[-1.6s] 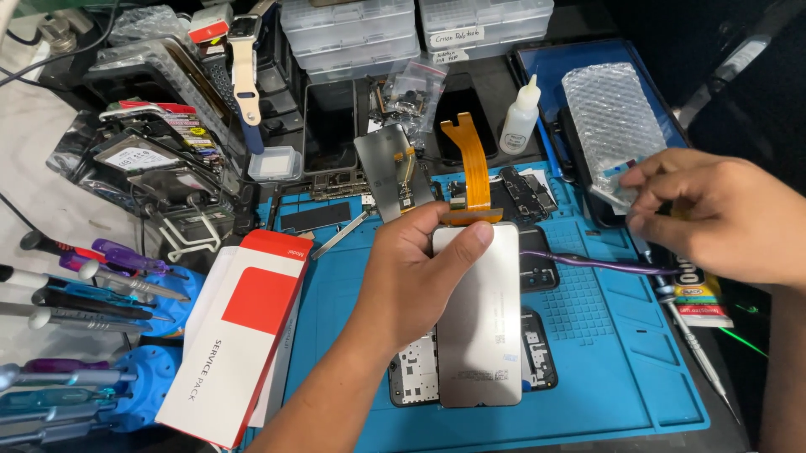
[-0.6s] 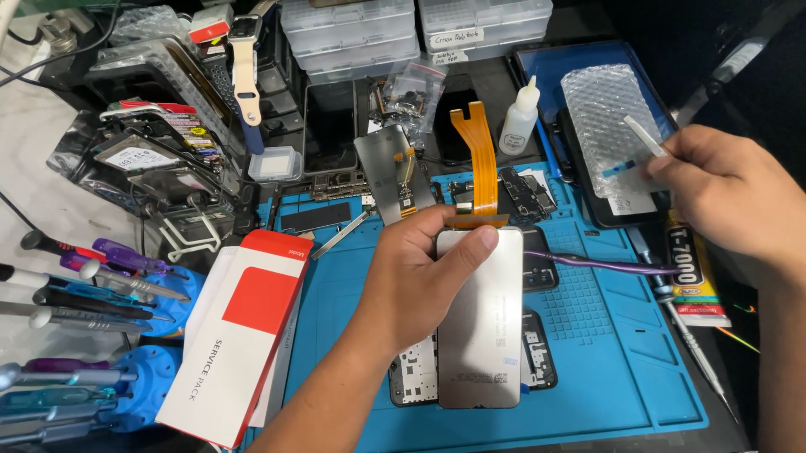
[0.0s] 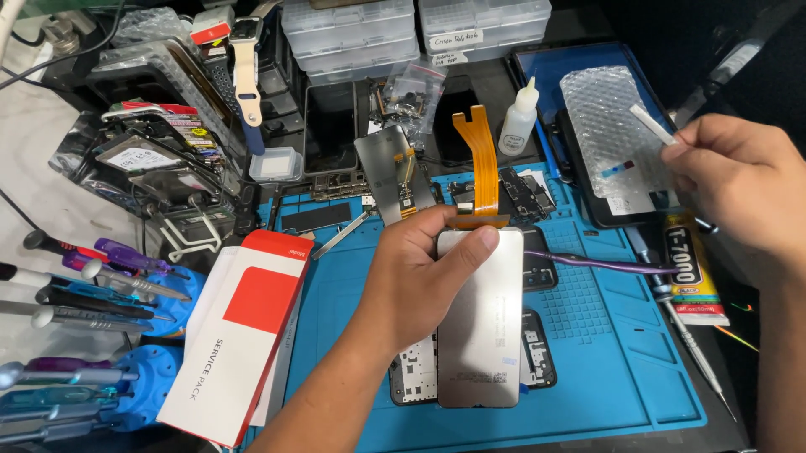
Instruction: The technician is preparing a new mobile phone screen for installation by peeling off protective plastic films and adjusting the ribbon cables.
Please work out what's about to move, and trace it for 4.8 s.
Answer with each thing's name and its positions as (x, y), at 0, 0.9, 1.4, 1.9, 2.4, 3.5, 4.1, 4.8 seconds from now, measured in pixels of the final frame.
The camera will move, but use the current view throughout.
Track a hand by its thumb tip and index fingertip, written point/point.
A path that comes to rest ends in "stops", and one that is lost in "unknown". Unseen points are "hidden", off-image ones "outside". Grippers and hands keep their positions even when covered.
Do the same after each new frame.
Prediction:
new phone screen with silver back and orange ribbon cable: (480, 317) (479, 312) (480, 311) (483, 314) (495, 316) (521, 306) (524, 308) (539, 324)
flat metal pry strip: (656, 127) (603, 286) (613, 298) (613, 298) (613, 298) hidden hidden hidden
long purple tool: (602, 264) (602, 264) (583, 184) hidden hidden (689, 161) stops
left hand: (489, 230)/(499, 231) (483, 225)/(493, 220) (483, 224)/(492, 218) (487, 227)/(499, 220) (504, 238)/(513, 220) (504, 267)/(513, 277) (526, 289)/(529, 272) (521, 308)/(538, 304)
right hand: (667, 150)/(666, 172) (619, 310)/(633, 298) (619, 226)/(623, 232) (699, 178)/(716, 203) (565, 237)/(542, 205) (559, 258)/(540, 224) (559, 259)/(541, 223) (566, 249)/(555, 265)

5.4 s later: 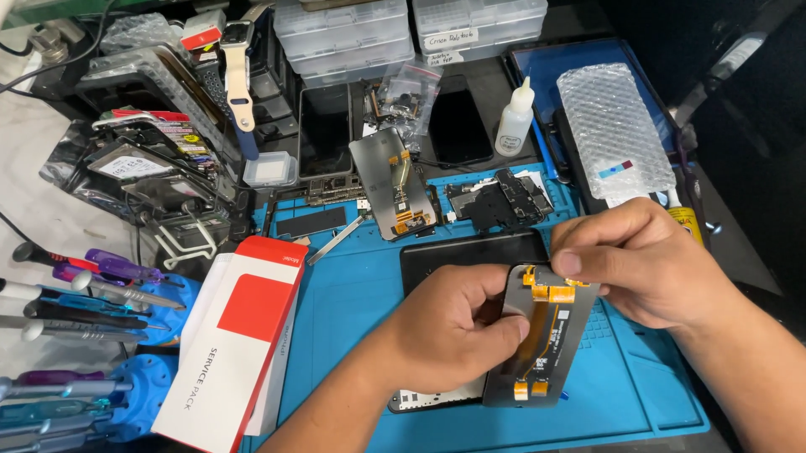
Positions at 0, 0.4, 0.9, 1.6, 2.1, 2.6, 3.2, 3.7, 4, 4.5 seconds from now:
new phone screen with silver back and orange ribbon cable: (539, 335) (539, 335) (540, 341) (528, 360) (530, 360) (516, 354) (511, 351) (510, 347) (513, 345) (522, 351)
left hand: (523, 319)/(538, 322) (524, 320)/(535, 326) (525, 322)/(546, 317) (510, 268)/(536, 303) (510, 270)/(535, 301) (513, 279)/(487, 310) (507, 273)/(480, 308) (508, 274)/(481, 311) (513, 277)/(482, 314) (511, 291)/(484, 320)
right hand: (556, 265)/(559, 279) (557, 268)/(562, 279) (556, 266)/(559, 275) (534, 270)/(546, 289) (532, 275)/(539, 285) (534, 263)/(526, 282) (535, 274)/(511, 265) (537, 276)/(514, 264) (530, 281)/(520, 275) (530, 274)/(536, 285)

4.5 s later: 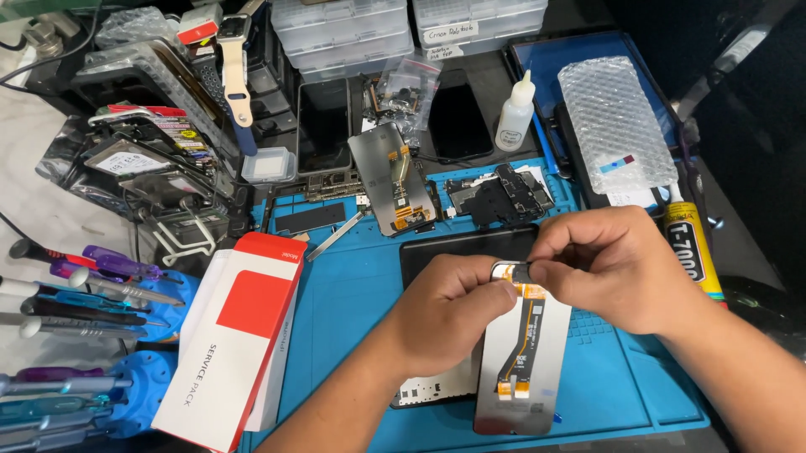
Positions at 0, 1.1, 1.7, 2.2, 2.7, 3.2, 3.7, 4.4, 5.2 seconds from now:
new phone screen with silver back and orange ribbon cable: (523, 347) (512, 346) (515, 345) (514, 343) (513, 344) (507, 341) (496, 195) (382, 191) (400, 182)
black phone chassis with metal plate and battery: (445, 384) (445, 384) (445, 384) (445, 384) (445, 384) (445, 384) (445, 384) (445, 384) (461, 375)
left hand: (511, 287)/(484, 316) (508, 272)/(478, 309) (519, 296)/(503, 314) (521, 288)/(496, 318) (524, 307)/(509, 318) (512, 280)/(491, 309) (351, 202)/(471, 177) (359, 191)/(395, 151) (384, 212)/(441, 184)
right hand: (531, 270)/(536, 281) (531, 279)/(525, 279) (538, 277)/(527, 267) (540, 281)/(531, 267) (540, 279)/(530, 268) (537, 274)/(523, 264) (597, 189)/(565, 177) (505, 323)/(491, 302) (484, 397)/(469, 338)

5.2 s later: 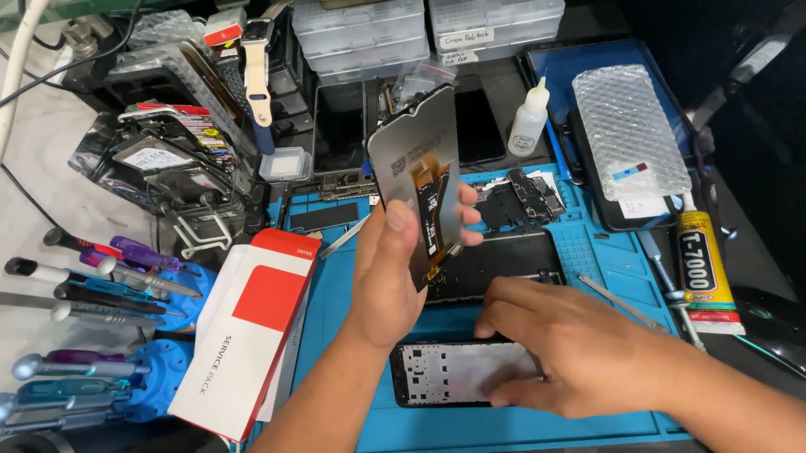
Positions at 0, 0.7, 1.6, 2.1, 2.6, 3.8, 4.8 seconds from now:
new phone screen with silver back and orange ribbon cable: (418, 182) (375, 167) (434, 184) (461, 196) (464, 196) (465, 197) (473, 200)
black phone chassis with metal plate and battery: (472, 372) (529, 379) (629, 151) (629, 155) (625, 158) (628, 158) (616, 176)
left hand: (403, 210)/(457, 185) (412, 206)/(432, 182) (473, 226)/(474, 217) (497, 239)/(493, 234) (503, 241)/(494, 233) (509, 245)/(497, 229) (523, 256)/(507, 194)
right hand: (493, 397)/(479, 338) (590, 360)/(584, 340) (670, 188)/(589, 131) (669, 195)/(577, 140) (655, 197)/(579, 143) (654, 202)/(585, 141) (621, 245)/(596, 148)

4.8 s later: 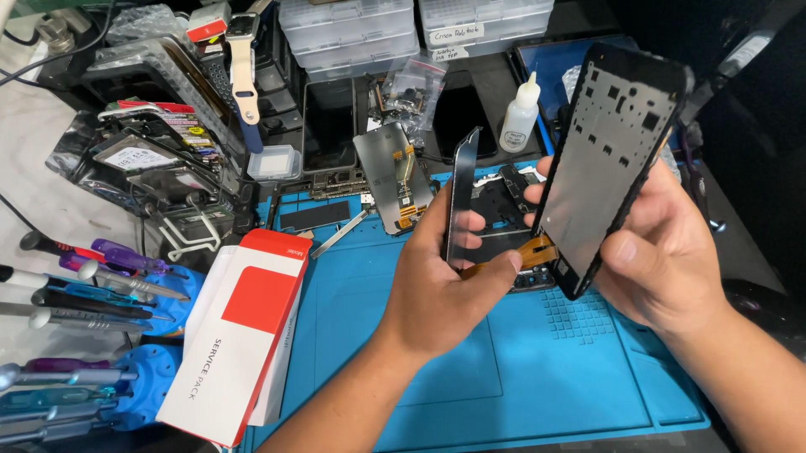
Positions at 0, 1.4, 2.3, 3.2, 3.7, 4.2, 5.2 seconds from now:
new phone screen with silver back and orange ribbon cable: (462, 199) (467, 216) (464, 215) (486, 221) (491, 216) (477, 242) (481, 249)
black phone chassis with metal plate and battery: (604, 174) (513, 219) (544, 206) (530, 225) (520, 237) (480, 223) (488, 240)
left hand: (513, 254)/(497, 193) (479, 228)/(522, 190) (507, 268)/(507, 225) (505, 276)/(526, 235) (489, 231)/(537, 211) (420, 205)/(524, 212) (434, 220)/(533, 208)
right hand: (610, 242)/(584, 145) (518, 282)/(537, 196) (547, 280)/(560, 193) (519, 280)/(550, 207) (511, 277)/(539, 231) (539, 347)/(528, 270) (530, 402)/(538, 241)

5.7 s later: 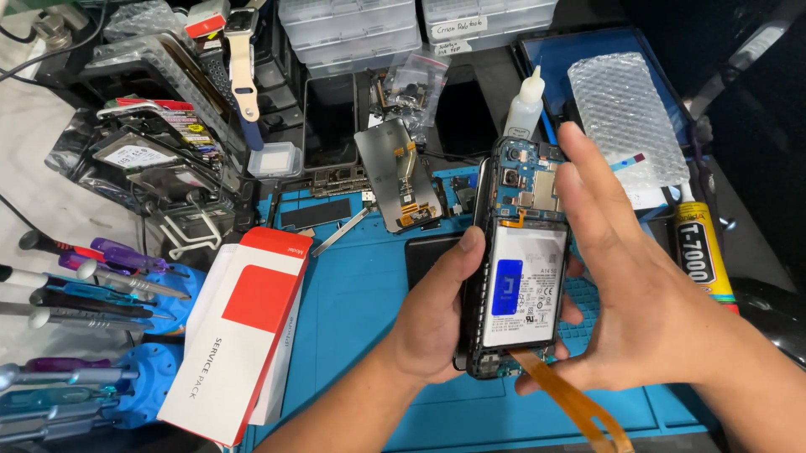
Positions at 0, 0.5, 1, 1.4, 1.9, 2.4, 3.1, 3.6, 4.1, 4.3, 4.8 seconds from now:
new phone screen with silver back and orange ribbon cable: (510, 262) (518, 266) (508, 264) (493, 258) (500, 257) (497, 261) (500, 256) (455, 244) (456, 230) (506, 226) (515, 204)
black phone chassis with metal plate and battery: (523, 258) (524, 266) (510, 264) (493, 258) (500, 257) (497, 261) (502, 256) (459, 244) (462, 230) (506, 226) (515, 204)
left hand: (476, 229)/(573, 261) (475, 228)/(574, 248) (455, 221)/(570, 245) (425, 219)/(564, 251) (433, 216)/(563, 231) (428, 219)/(564, 236) (466, 239)/(563, 243) (476, 250)/(503, 209) (471, 240)/(436, 146) (487, 244)/(455, 149) (489, 229)/(498, 196)
right hand: (524, 394)/(564, 169) (528, 385)/(581, 159) (525, 388)/(577, 173) (521, 385)/(581, 203) (526, 371)/(576, 179) (528, 384)/(578, 180) (523, 374)/(557, 165) (514, 373)/(541, 176) (494, 334)/(502, 263) (521, 280)/(530, 259) (570, 243)/(570, 228)

